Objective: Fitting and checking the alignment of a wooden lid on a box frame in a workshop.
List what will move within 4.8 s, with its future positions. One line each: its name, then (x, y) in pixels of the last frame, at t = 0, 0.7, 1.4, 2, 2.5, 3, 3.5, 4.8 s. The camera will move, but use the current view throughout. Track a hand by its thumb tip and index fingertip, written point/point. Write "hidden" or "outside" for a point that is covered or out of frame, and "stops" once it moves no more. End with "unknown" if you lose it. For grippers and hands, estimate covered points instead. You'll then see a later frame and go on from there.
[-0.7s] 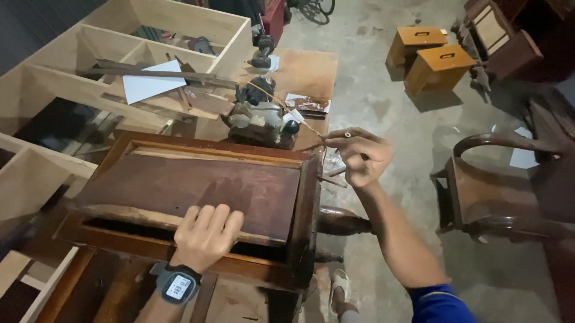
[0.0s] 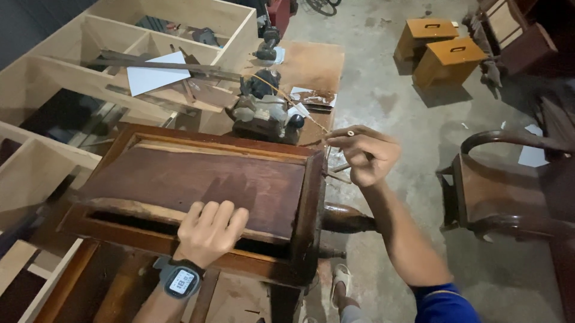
reddish-brown wooden lid panel: (198, 189) (195, 196) (193, 190) (188, 190) (202, 192) (203, 191) (202, 190) (209, 199)
left hand: (234, 204)/(229, 230) (247, 203)/(232, 225) (241, 201)/(234, 211) (268, 248)/(274, 210) (264, 251)/(269, 202) (268, 247)/(269, 204) (270, 247)/(268, 206) (212, 240)/(225, 238)
right hand: (360, 153)/(340, 159) (320, 146)/(308, 152) (307, 194)/(296, 183) (280, 245)/(277, 233) (283, 251)/(284, 238) (281, 250)/(282, 238) (280, 251)/(277, 248) (305, 180)/(301, 176)

